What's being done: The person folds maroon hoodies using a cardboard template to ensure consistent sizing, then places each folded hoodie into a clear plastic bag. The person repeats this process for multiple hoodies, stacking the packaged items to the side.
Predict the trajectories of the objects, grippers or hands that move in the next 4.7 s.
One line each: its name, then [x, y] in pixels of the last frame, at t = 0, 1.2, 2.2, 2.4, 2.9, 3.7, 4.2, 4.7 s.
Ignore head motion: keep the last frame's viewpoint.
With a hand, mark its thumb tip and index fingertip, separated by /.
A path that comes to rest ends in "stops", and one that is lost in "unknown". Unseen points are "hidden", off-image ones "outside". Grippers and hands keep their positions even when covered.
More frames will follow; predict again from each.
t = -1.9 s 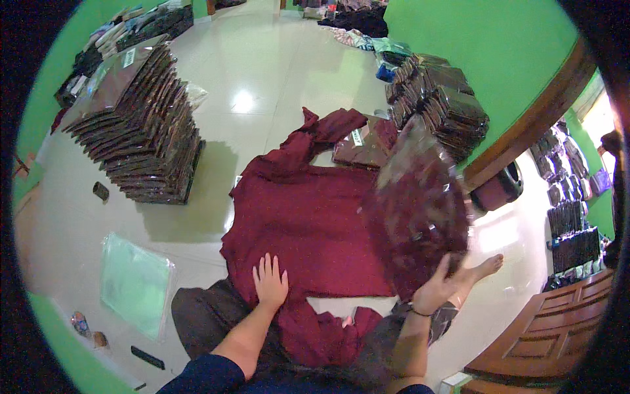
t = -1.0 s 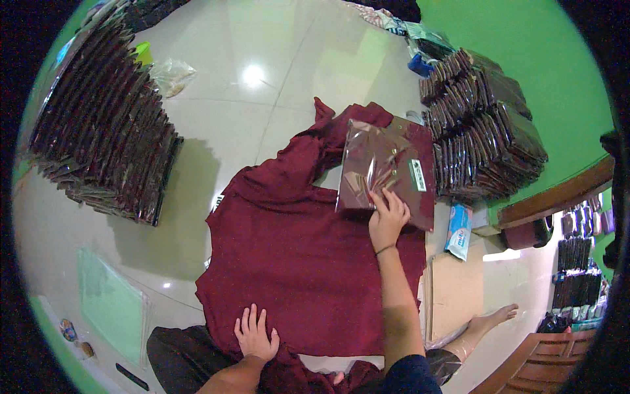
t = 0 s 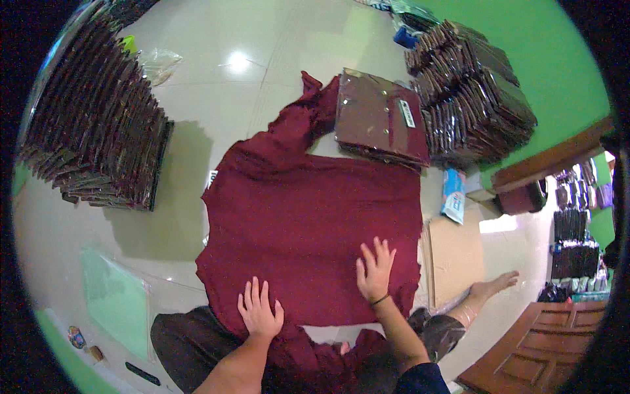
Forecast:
tan cardboard sheet: [456, 258] [472, 262] [517, 325] [505, 313] [328, 259] [272, 231] [281, 235] [272, 233]
left hand: [276, 304]/[264, 283] [254, 314]/[250, 303] [259, 311]/[256, 299] [260, 313]/[257, 302] [241, 291]/[249, 284] [227, 234]/[215, 216] [282, 258]/[259, 233] [284, 259]/[256, 230]
right hand: [357, 262]/[364, 243] [440, 290]/[443, 289] [462, 342]/[461, 337] [465, 343]/[466, 335] [280, 288]/[287, 271] [395, 302]/[389, 296] [342, 265]/[344, 254] [239, 278]/[240, 258]

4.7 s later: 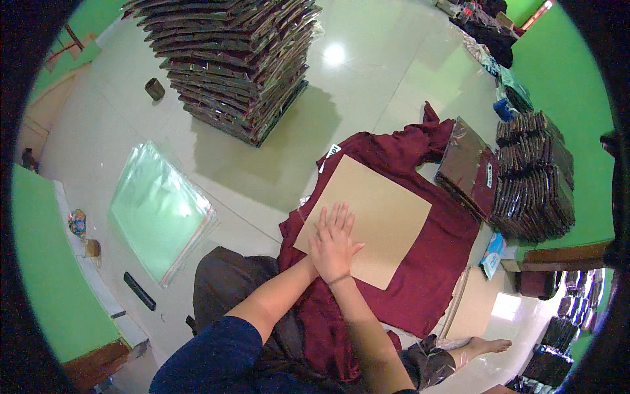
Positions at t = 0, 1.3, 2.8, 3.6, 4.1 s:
maroon hoodie: [433, 256] [421, 285] [431, 260] [405, 261] [409, 270]
left hand: [364, 246]/[353, 211] [339, 267]/[340, 224] [328, 233]/[324, 232] [296, 229]/[293, 222] [294, 258]/[289, 245]
right hand: [315, 245]/[325, 228] [333, 298]/[347, 298] [458, 282]/[443, 265] [436, 288]/[434, 289] [429, 321]/[440, 316]

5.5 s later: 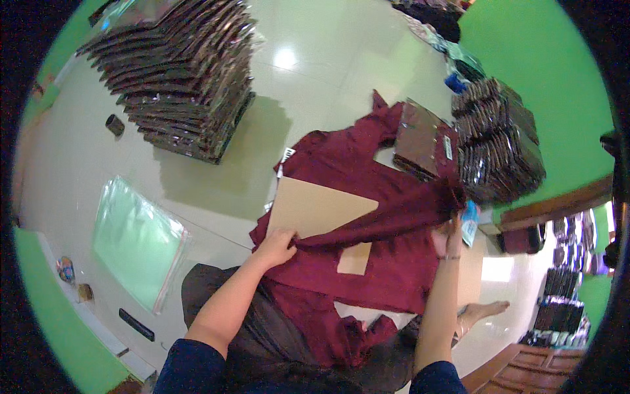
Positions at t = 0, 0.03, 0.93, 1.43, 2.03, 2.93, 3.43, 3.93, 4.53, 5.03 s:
maroon hoodie: [369, 236] [373, 239] [380, 232] [370, 196] [389, 206] [348, 202] [348, 229] [335, 223] [362, 222] [382, 234]
left hand: [294, 249]/[294, 241] [294, 250]/[294, 242] [307, 177]/[300, 166] [309, 163]/[304, 165] [318, 156]/[312, 155] [306, 216]/[299, 218] [315, 224]/[301, 214] [302, 222]/[303, 228] [316, 238]/[310, 212] [355, 231]/[364, 221]
right hand: [454, 218]/[446, 205] [451, 231]/[443, 218] [422, 232]/[427, 223] [344, 207]/[343, 198] [423, 220]/[426, 209] [368, 155]/[370, 154] [337, 363]/[328, 351] [358, 200]/[346, 203] [372, 254]/[379, 246] [420, 277]/[433, 271]

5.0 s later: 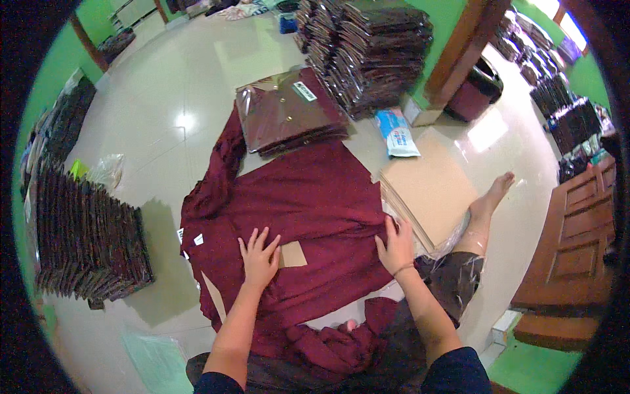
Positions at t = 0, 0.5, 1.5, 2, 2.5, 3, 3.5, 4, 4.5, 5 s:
tan cardboard sheet: [291, 255] [291, 255] [291, 255] [238, 318] hidden hidden hidden hidden hidden hidden
maroon hoodie: [300, 231] [323, 248] [252, 275] [240, 283] [239, 290] [284, 367] [316, 385] [314, 374] [282, 387] [230, 392]
left hand: [277, 248]/[277, 234] [349, 207]/[341, 191] [269, 325]/[273, 328] [265, 321]/[266, 326] [257, 316]/[260, 317] [244, 355]/[225, 347] [266, 369]/[278, 366] outside/[264, 377] [263, 385]/[273, 369] [197, 384]/[225, 389]
right hand: [378, 236]/[388, 219] [391, 263]/[407, 259] [261, 252]/[254, 242] [262, 295]/[239, 286] [270, 319]/[248, 308] [313, 379]/[301, 361] [345, 382]/[329, 378] [339, 377]/[332, 361] [317, 385]/[303, 367] outside/[248, 393]

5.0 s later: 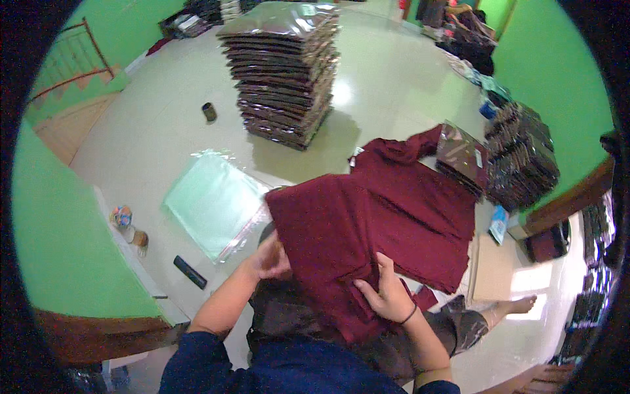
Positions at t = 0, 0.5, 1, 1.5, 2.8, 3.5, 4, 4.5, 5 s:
maroon hoodie: [327, 251] [331, 273] [324, 268] [310, 278] [383, 278] [390, 247] [397, 226] [403, 227] [405, 228]
clear plastic bag: [217, 202] [214, 200] [211, 197] [227, 190] [413, 240] [408, 220] [411, 219] [411, 221] [413, 226]
left hand: [286, 228]/[301, 252] [245, 226]/[239, 228] [228, 213]/[228, 215] [267, 197]/[270, 193] [363, 261]/[366, 249] [376, 197]/[371, 196] [380, 235]/[378, 240] [382, 243]/[379, 247] [386, 229]/[383, 231]
right hand: [359, 286]/[366, 255] [348, 305]/[350, 292] [341, 295]/[343, 283] [356, 301]/[347, 288] [386, 295]/[395, 282] [396, 266]/[401, 254] [402, 246]/[419, 234] [397, 251]/[404, 241] [375, 279]/[378, 265]

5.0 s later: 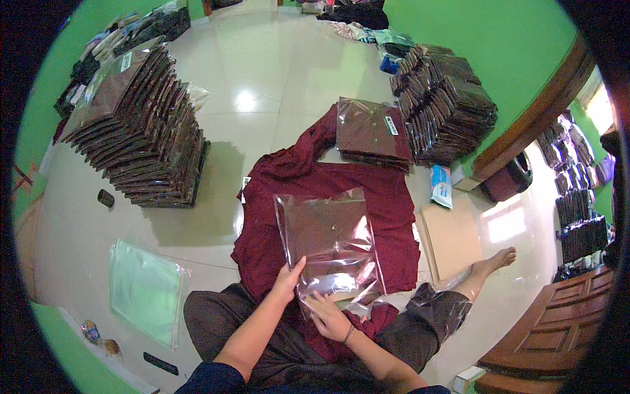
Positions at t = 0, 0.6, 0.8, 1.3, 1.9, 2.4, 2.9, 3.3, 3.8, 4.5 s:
tan cardboard sheet: [337, 293] [323, 284] [323, 284] [318, 281] [324, 272] [330, 262] stops
maroon hoodie: [327, 246] [321, 240] [319, 237] [319, 238] [328, 312] [331, 228] [330, 223] stops
clear plastic bag: [328, 251] [319, 242] [317, 241] [317, 243] [331, 322] [329, 237] [330, 228] stops
left hand: [304, 259]/[306, 258] [283, 256]/[272, 253] [273, 262]/[273, 261] [271, 290]/[270, 293] [224, 227]/[234, 221] [258, 281]/[261, 281] [302, 281]/[300, 264] [291, 280]/[287, 279] [286, 276]/[286, 278] [280, 273]/[289, 263]
right hand: [315, 315]/[311, 301] [364, 276]/[361, 282] [359, 279]/[360, 283] [358, 295]/[356, 300] [464, 258]/[454, 259] [397, 299]/[399, 303] [350, 284]/[357, 266] [315, 285]/[319, 284] [284, 289]/[285, 283] [409, 292]/[413, 286]

